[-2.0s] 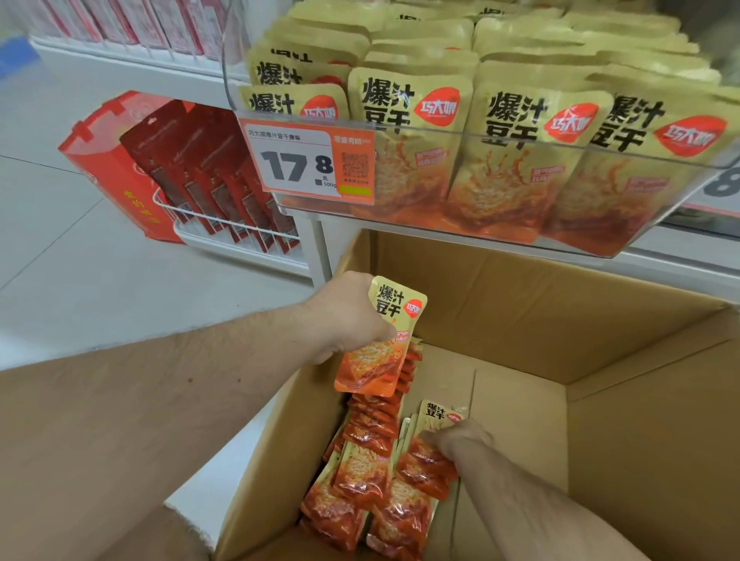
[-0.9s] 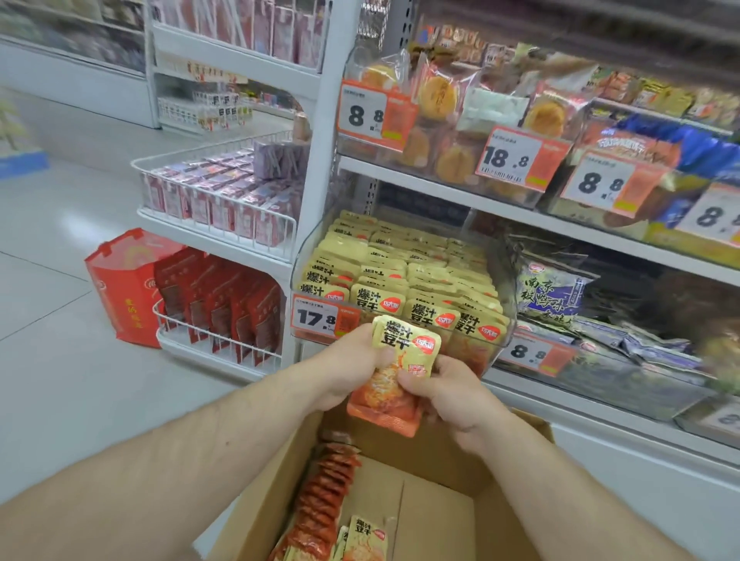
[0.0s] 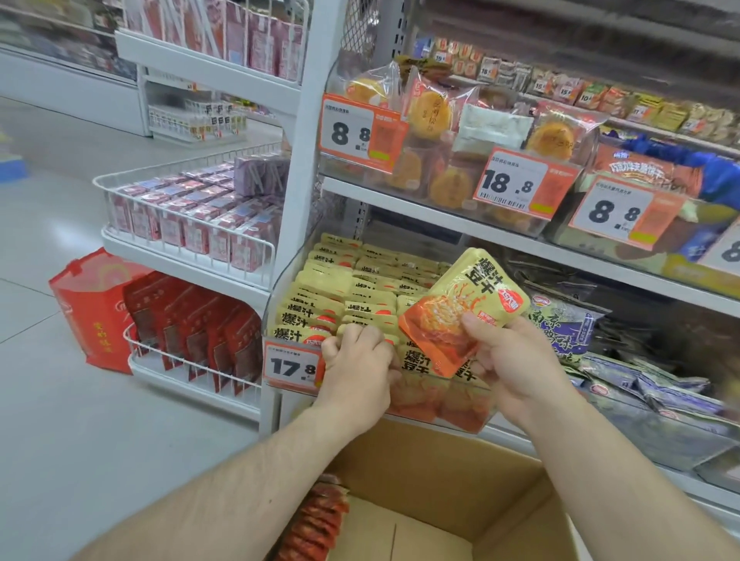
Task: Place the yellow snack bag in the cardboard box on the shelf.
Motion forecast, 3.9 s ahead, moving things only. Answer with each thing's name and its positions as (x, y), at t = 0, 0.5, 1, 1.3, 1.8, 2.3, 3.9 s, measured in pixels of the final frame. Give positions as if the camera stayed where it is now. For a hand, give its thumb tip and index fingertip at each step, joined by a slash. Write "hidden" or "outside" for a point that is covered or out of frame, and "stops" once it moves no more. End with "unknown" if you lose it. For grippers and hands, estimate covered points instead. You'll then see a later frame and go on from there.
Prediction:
yellow snack bag: (462, 312) (430, 245) (397, 234) (373, 230) (354, 236) (339, 236) (335, 237)
left hand: (398, 360)/(396, 355) (351, 277)/(352, 264) (372, 288)/(354, 256) (367, 308)/(351, 262) (368, 308)/(348, 265) (368, 307)/(347, 266) (336, 494)/(330, 497)
right hand: (461, 317)/(461, 312) (420, 260)/(430, 248) (392, 242)/(396, 232) (370, 238)/(372, 228) (354, 242)/(361, 236) (339, 249)/(345, 245) (356, 547)/(365, 556)

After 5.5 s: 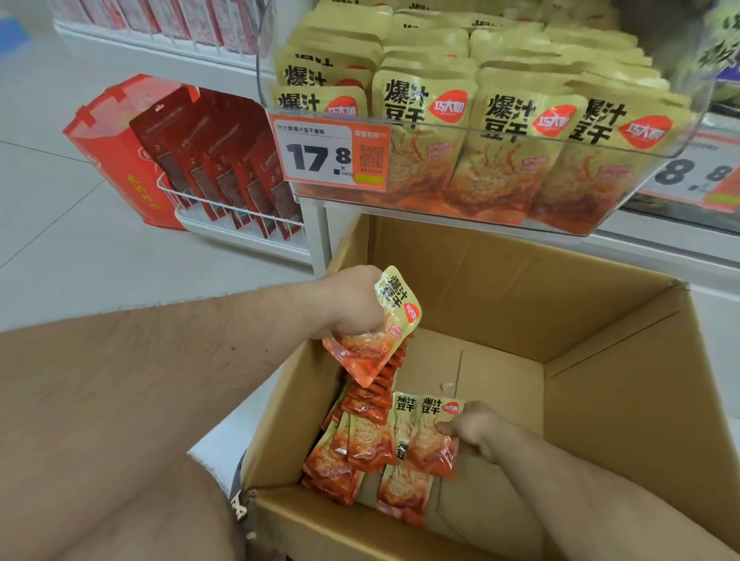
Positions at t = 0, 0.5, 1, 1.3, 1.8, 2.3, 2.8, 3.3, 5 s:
yellow snack bag: (436, 435) (423, 314) (429, 263) (472, 111) outside outside outside outside outside
left hand: (379, 327)/(382, 292) (416, 262)/(435, 286) (440, 245)/(453, 205) (456, 90)/(451, 72) (404, 12)/outside (404, 33)/(375, 6) (402, 34)/(375, 7) (398, 27)/(364, 25) unknown
right hand: (433, 436)/(445, 431) (433, 311)/(435, 305) (435, 260)/(436, 256) (466, 149)/(467, 151) outside outside outside outside outside/(387, 5)

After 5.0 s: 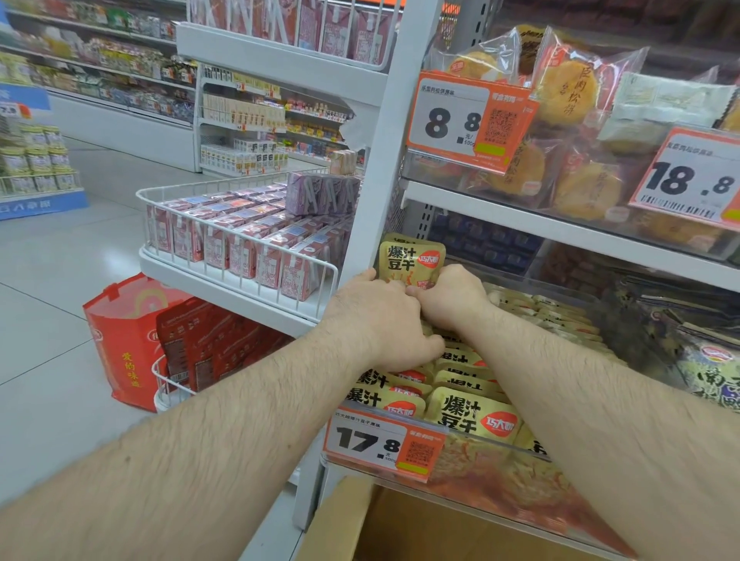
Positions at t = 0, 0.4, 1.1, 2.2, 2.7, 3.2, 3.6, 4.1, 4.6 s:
yellow snack bag: hidden hidden outside outside outside outside outside (562, 430) (517, 271)
right hand: (405, 283)/(423, 291) (423, 280)/(448, 288) outside outside outside outside outside (561, 444)/(532, 409) (502, 290)/(519, 260)

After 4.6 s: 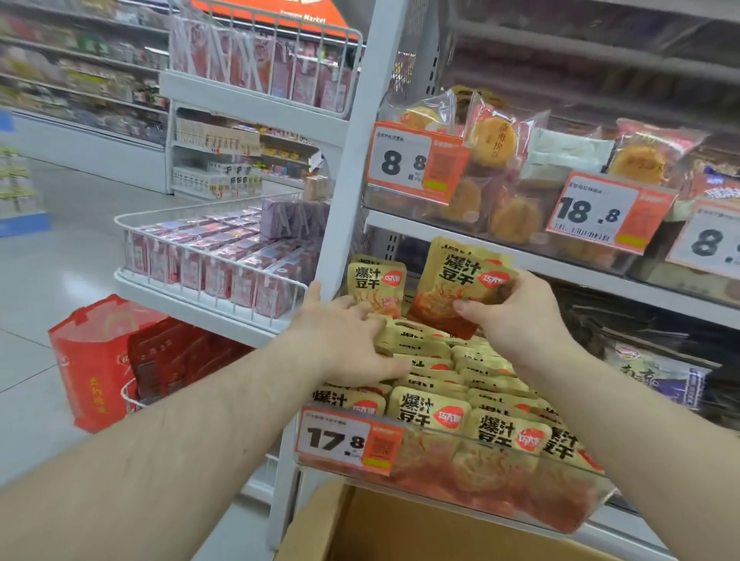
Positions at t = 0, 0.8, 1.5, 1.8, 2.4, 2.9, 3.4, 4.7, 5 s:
yellow snack bag: (459, 287) (389, 284) (380, 282) (372, 286) (371, 289) stops
left hand: (414, 360)/(385, 314) (408, 356)/(374, 335) (408, 354)/(378, 328) (409, 356)/(380, 323) (409, 355)/(381, 320) (429, 428)/(417, 409) outside outside outside
right hand: (450, 303)/(463, 277) (390, 296)/(396, 272) (377, 299)/(386, 279) (362, 312)/(381, 304) (370, 319)/(392, 305) (428, 364)/(425, 367) outside outside outside

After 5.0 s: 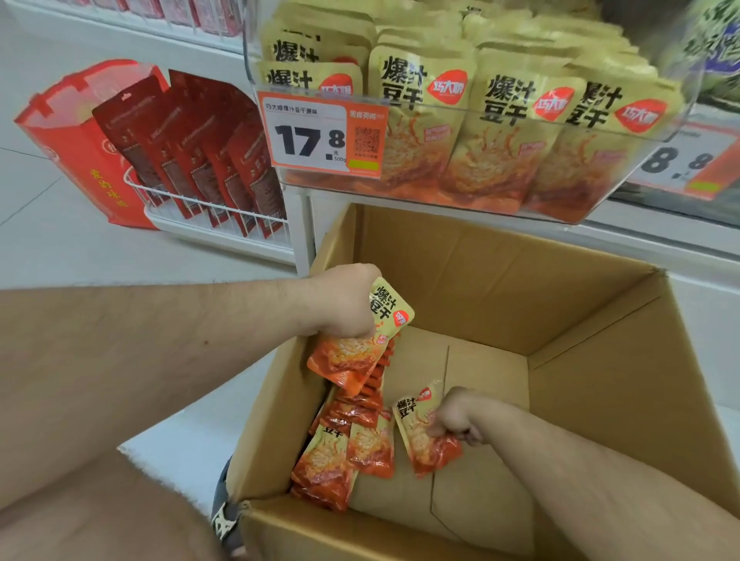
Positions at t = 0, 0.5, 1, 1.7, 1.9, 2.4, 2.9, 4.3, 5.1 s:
yellow snack bag: (362, 338) (393, 323) hidden hidden hidden hidden hidden hidden hidden
yellow snack bag: (425, 428) (440, 316) (448, 252) outside outside outside outside outside outside
left hand: (373, 331)/(378, 296) (395, 324)/(420, 295) (426, 256)/(442, 203) (394, 9)/outside (398, 19)/outside (382, 36)/(340, 41) (381, 36)/(338, 45) (382, 31)/(341, 34) (409, 190)/(400, 189)
right hand: (430, 435)/(443, 429) (441, 325)/(436, 317) (449, 270)/(452, 239) outside outside outside outside outside (402, 64)/(403, 72)

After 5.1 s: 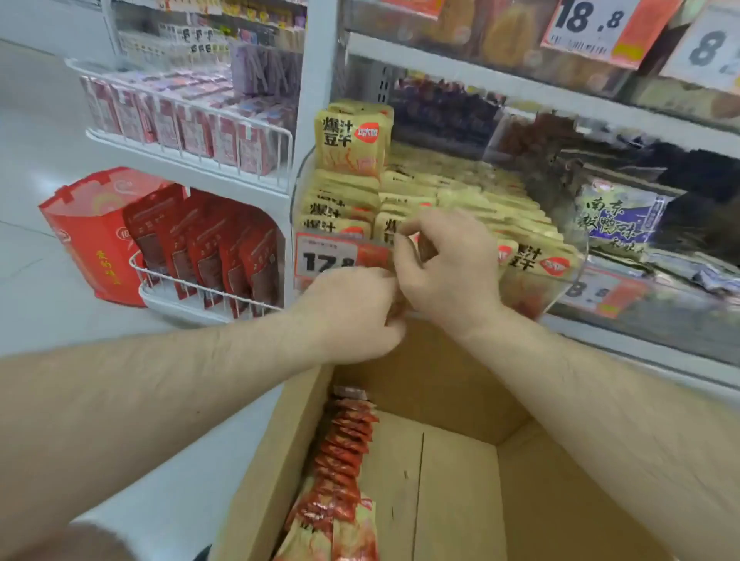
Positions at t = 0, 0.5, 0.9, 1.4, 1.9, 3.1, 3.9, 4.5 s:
yellow snack bag: hidden hidden hidden (349, 430) (350, 426) (375, 352) hidden hidden
yellow snack bag: (356, 532) (358, 541) (416, 515) hidden hidden hidden hidden hidden
yellow snack bag: (306, 541) (306, 541) (306, 541) (306, 541) outside (423, 316) (428, 108) (351, 133)
left hand: (402, 307)/(395, 304) (373, 408)/(377, 405) (373, 415)/(377, 410) (357, 418)/(365, 363) (358, 413)/(370, 359) (413, 321)/(422, 242) (366, 274)/(359, 194) (365, 275)/(354, 200)
right hand: (403, 232)/(402, 235) (350, 545)/(365, 542) (412, 517)/(406, 511) (327, 533)/(335, 536) outside (421, 322)/(412, 313) (424, 137)/(427, 112) (356, 157)/(358, 137)

